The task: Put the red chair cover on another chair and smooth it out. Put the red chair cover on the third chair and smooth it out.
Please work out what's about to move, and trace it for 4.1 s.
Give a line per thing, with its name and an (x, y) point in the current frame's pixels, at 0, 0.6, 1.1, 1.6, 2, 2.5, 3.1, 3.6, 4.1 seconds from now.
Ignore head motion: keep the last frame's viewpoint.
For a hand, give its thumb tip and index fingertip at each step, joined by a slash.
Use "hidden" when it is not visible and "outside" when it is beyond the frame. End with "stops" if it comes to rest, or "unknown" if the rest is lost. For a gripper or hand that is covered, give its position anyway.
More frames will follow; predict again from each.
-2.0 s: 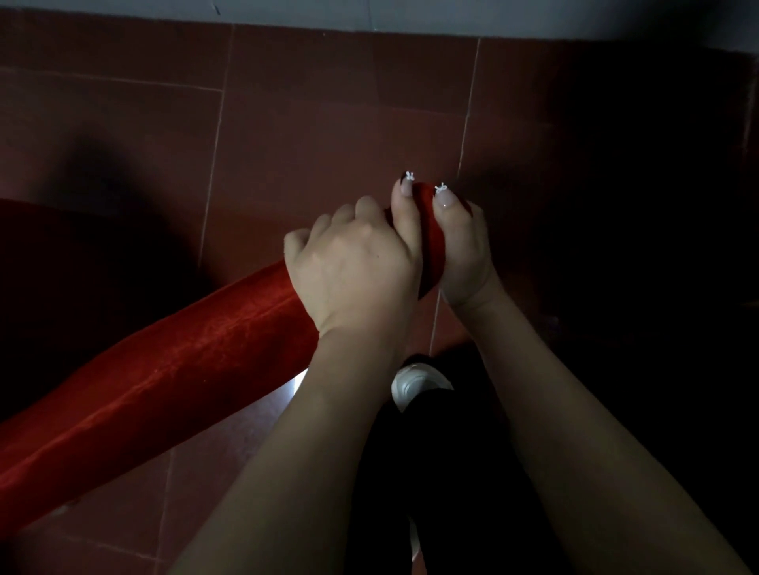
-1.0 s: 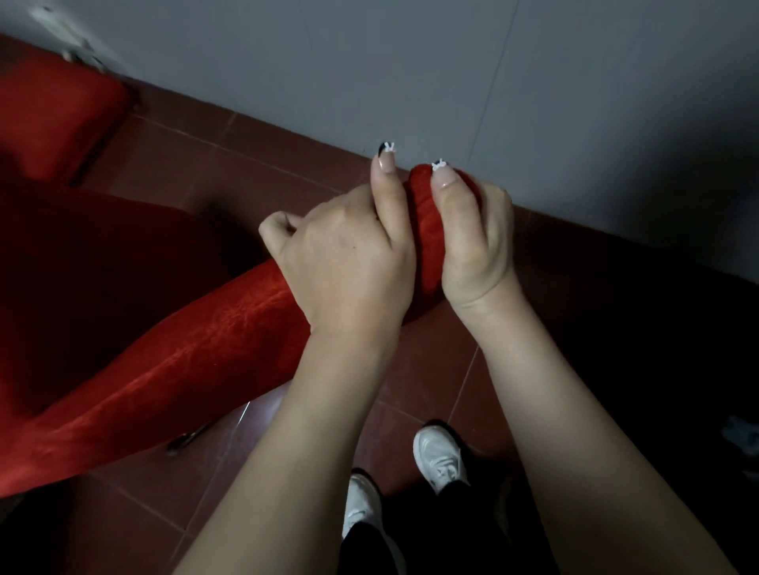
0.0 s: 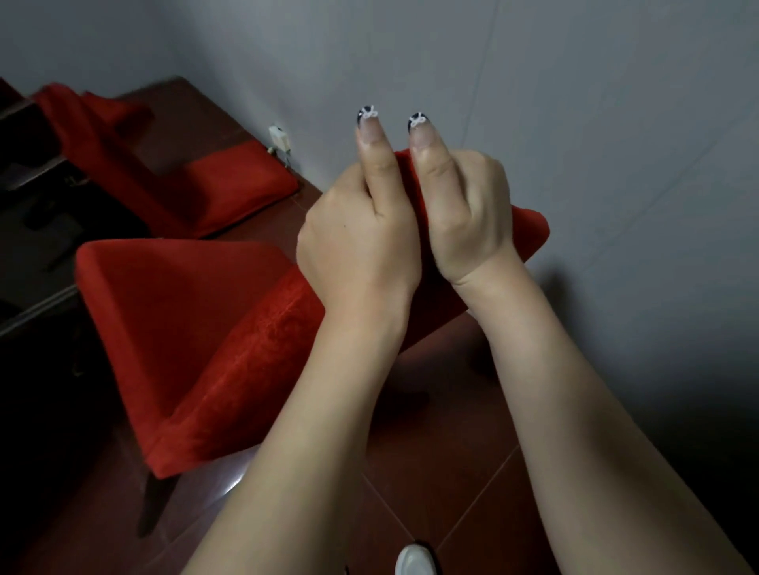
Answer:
chair with red cover: (261, 322) (231, 345) (151, 377) (39, 455) outside outside (2, 540) (10, 541) (23, 535)
left hand: (363, 118)/(407, 206) (202, 165)/(288, 243) outside outside unknown
right hand: (422, 122)/(441, 210) (290, 162)/(329, 252) outside unknown

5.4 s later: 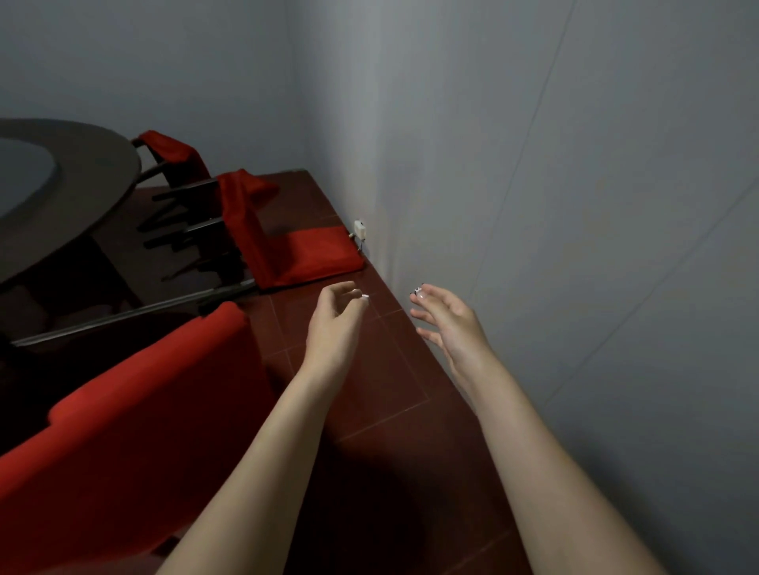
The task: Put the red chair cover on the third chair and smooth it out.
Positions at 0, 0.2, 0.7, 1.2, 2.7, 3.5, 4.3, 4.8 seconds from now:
left hand: (362, 295)/(358, 281) (370, 275)/(364, 263) (357, 200)/(352, 194) (330, 157)/(329, 154) (268, 98)/(268, 99) (287, 118)/(286, 119) (294, 193)/(296, 193) (309, 243)/(311, 249)
right hand: (416, 291)/(417, 283) (407, 273)/(409, 264) (372, 198)/(374, 195) (353, 156)/(355, 154) (284, 106)/(286, 103) (296, 124)/(297, 126) (304, 194)/(305, 198) (316, 243)/(318, 251)

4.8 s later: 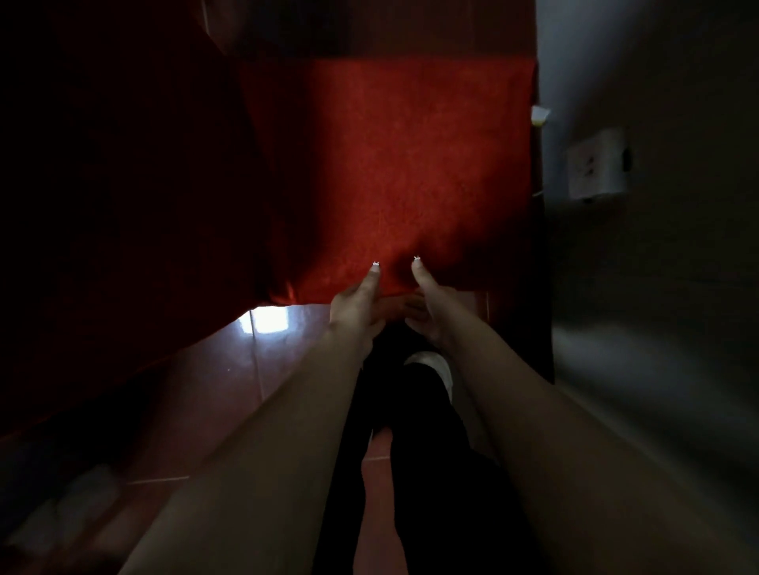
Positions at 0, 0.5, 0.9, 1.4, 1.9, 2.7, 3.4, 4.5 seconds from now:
chair with red cover: (273, 184) (302, 203) (308, 213) (304, 216) (284, 204) (236, 136) (216, 33) outside
left hand: (381, 264)/(384, 280) (385, 260)/(383, 282) (380, 263)/(385, 273) (375, 263)/(379, 278) (374, 262)/(373, 292) (398, 173)/(380, 225) (396, 9)/(378, 140) (389, 59)/outside
right hand: (408, 259)/(405, 288) (405, 260)/(395, 274) (406, 259)/(399, 266) (405, 262)/(402, 271) (410, 261)/(406, 286) (451, 185)/(457, 229) (477, 25)/(465, 141) (433, 88)/(498, 36)

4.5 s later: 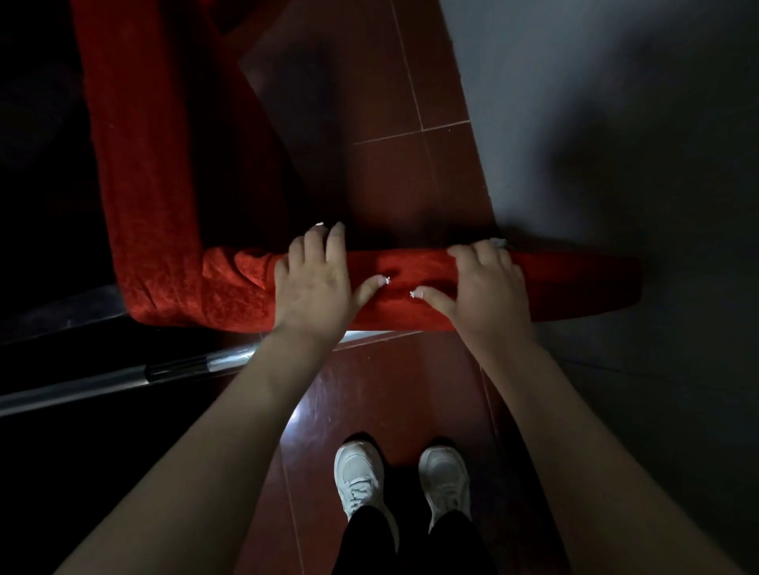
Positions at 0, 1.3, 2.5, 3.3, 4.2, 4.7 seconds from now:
chair with red cover: (255, 249) (219, 287) (232, 326) (354, 334) (423, 329) (425, 329)
left hand: (384, 275)/(331, 219) (340, 345)/(318, 296) (381, 372)/(368, 315) (561, 335)/(538, 290) (599, 327)/(553, 339) (612, 310)/(563, 331)
right hand: (414, 286)/(451, 246) (377, 335)/(407, 314) (389, 350)/(400, 305) (589, 344)/(602, 311) (584, 326)/(559, 310) (586, 307)/(559, 298)

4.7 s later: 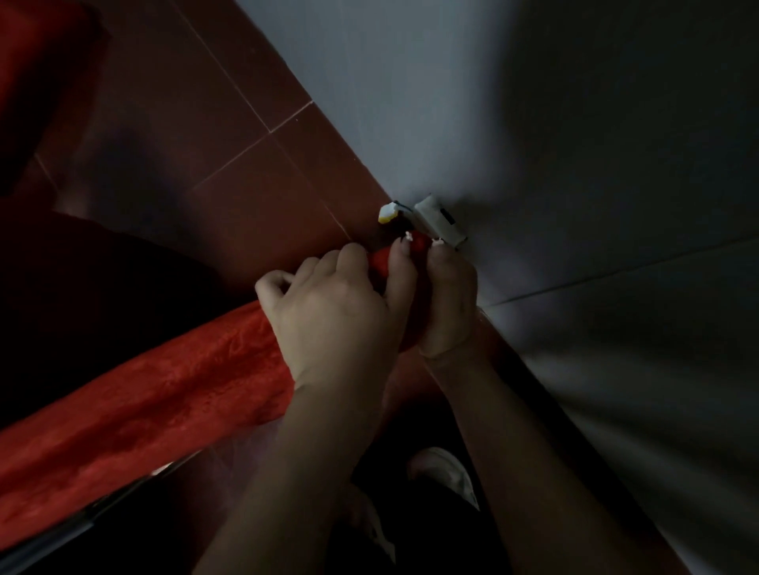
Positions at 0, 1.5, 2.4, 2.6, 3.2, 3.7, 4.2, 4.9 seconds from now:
chair with red cover: (148, 373) outside outside outside outside outside outside outside

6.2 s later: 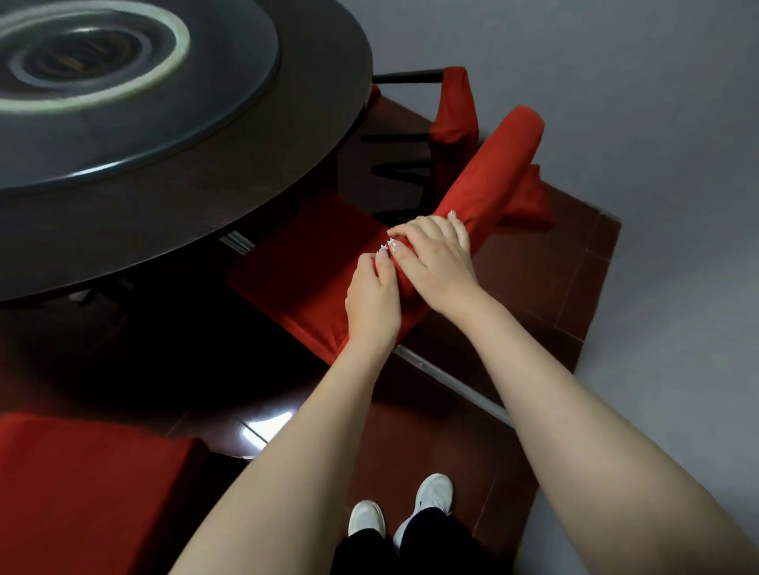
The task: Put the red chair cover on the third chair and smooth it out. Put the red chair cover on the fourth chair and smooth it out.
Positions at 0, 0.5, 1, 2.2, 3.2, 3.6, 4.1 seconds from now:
chair with red cover: (368, 273) (370, 256) (370, 256) (370, 256) (370, 256) (370, 256) hidden
left hand: (379, 249)/(395, 266) (397, 227)/(403, 227) (549, 181)/(560, 173) (735, 64)/(727, 63) outside outside outside
right hand: (393, 236)/(388, 230) (461, 247)/(458, 234) (642, 225)/(636, 215) outside outside outside outside

